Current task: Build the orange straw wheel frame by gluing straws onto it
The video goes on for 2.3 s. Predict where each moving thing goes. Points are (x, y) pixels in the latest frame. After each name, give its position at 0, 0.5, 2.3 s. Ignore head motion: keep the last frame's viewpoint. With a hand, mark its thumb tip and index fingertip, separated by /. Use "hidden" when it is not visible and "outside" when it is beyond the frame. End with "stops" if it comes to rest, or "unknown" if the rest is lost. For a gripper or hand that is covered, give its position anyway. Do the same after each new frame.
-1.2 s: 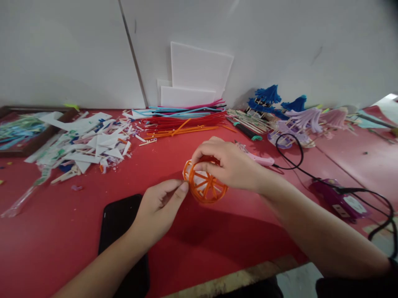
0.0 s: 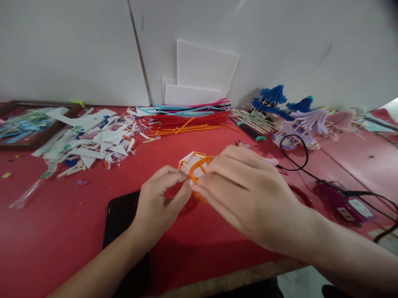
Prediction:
left hand: (189, 182)/(193, 186) (188, 179)/(192, 177) (187, 182)/(189, 184)
right hand: (205, 181)/(211, 194) (205, 187)/(200, 190) unknown

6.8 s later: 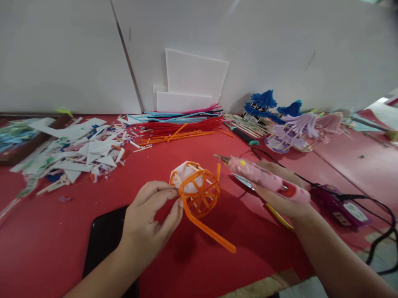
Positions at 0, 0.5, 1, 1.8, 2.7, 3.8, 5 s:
orange wheel frame with white base: (196, 190) (196, 189) (197, 191) (193, 195) (187, 197) (191, 198) (204, 237)
pink hot glue gun: (264, 178) (257, 175) (249, 171) stops
left hand: (177, 197)/(179, 197) (176, 198)/(179, 197) (179, 201)/(181, 203) (186, 210)/(188, 211) (183, 213)/(182, 219) (182, 208)/(181, 217) (184, 201)/(186, 195)

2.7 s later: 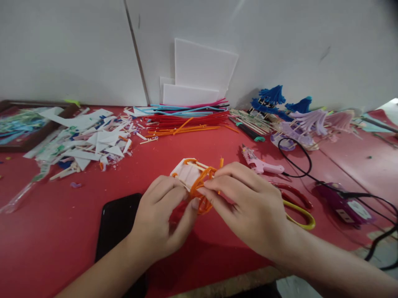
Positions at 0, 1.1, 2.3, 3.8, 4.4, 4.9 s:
orange wheel frame with white base: (195, 185) (199, 186) (210, 224) (201, 187) (197, 189) (197, 189)
left hand: (190, 201)/(189, 206) (189, 196)/(189, 204) (191, 189)/(192, 184) (189, 196)/(189, 192) (192, 196)/(192, 194) (192, 195)/(192, 191)
right hand: (210, 187)/(209, 198) (213, 182)/(215, 183) (210, 189)/(209, 192) (219, 185)/(220, 184) (213, 190)/(212, 182) (211, 193)/(210, 187)

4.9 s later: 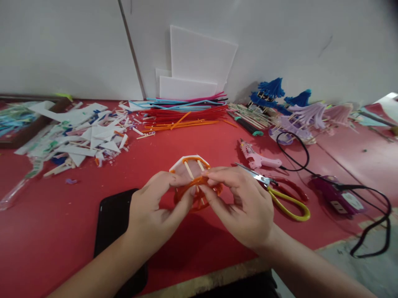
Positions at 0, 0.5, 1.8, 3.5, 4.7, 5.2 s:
orange wheel frame with white base: (194, 183) (195, 183) (191, 179) (189, 177) stops
pink hot glue gun: (254, 157) (254, 157) (254, 157) hidden (237, 192) (244, 190)
left hand: (189, 190)/(189, 186) (186, 186)/(186, 183) (178, 180)/(175, 179) (173, 175)/(171, 175) (173, 181)/(173, 182) (171, 180)/(171, 182)
right hand: (208, 187)/(207, 180) (210, 175)/(203, 174) (204, 175)/(202, 171) unknown

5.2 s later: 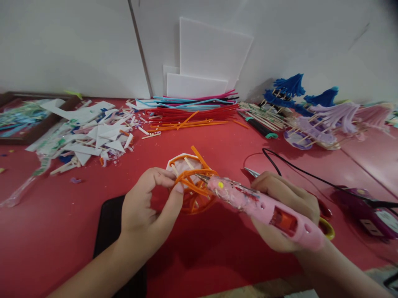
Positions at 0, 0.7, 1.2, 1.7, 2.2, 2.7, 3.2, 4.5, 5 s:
orange wheel frame with white base: (192, 185) (194, 185) (194, 189) (192, 192) (193, 195) (193, 195) (194, 192) (197, 198) (202, 211)
pink hot glue gun: (261, 207) (261, 155) (263, 162) stops
left hand: (175, 186)/(175, 189) (175, 184)/(173, 187) (181, 192)/(178, 198) (180, 192)/(177, 200) (189, 202)/(189, 213) (190, 201)/(188, 213) (182, 195)/(180, 195) (183, 179)/(183, 177) (191, 186)/(186, 194)
right hand: (255, 202)/(259, 207) (275, 163)/(266, 152) (208, 215)/(211, 210) (210, 200)/(204, 200) (214, 196)/(211, 201) (211, 187)/(218, 191) (211, 183)/(203, 179) (221, 156)/(229, 143) (217, 188)/(216, 188)

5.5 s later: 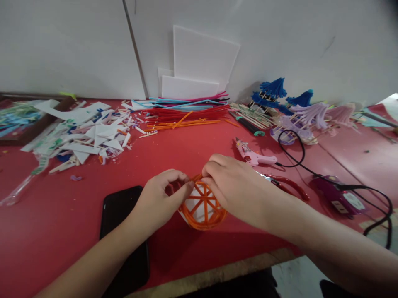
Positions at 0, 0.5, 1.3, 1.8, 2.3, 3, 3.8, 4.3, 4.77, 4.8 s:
orange wheel frame with white base: (202, 203) (202, 203) (203, 203) (203, 203) (200, 200) (206, 214) (192, 189) (198, 173) (191, 175) (191, 175)
left hand: (193, 183)/(191, 190) (195, 183)/(190, 188) (196, 180)/(188, 172) (194, 183)/(185, 171) (189, 180)/(184, 178) (199, 188)/(196, 195) (212, 226)/(208, 184) (196, 195)/(206, 186) (197, 189)/(196, 190) (197, 188)/(194, 189)
right hand: (212, 180)/(209, 187) (213, 183)/(208, 190) (211, 184)/(209, 192) (201, 182)/(205, 184) (201, 180)/(194, 182) (211, 190)/(220, 186) (213, 187)/(217, 186) (214, 196)/(210, 193) (264, 153)/(257, 148) (265, 150)/(260, 148)

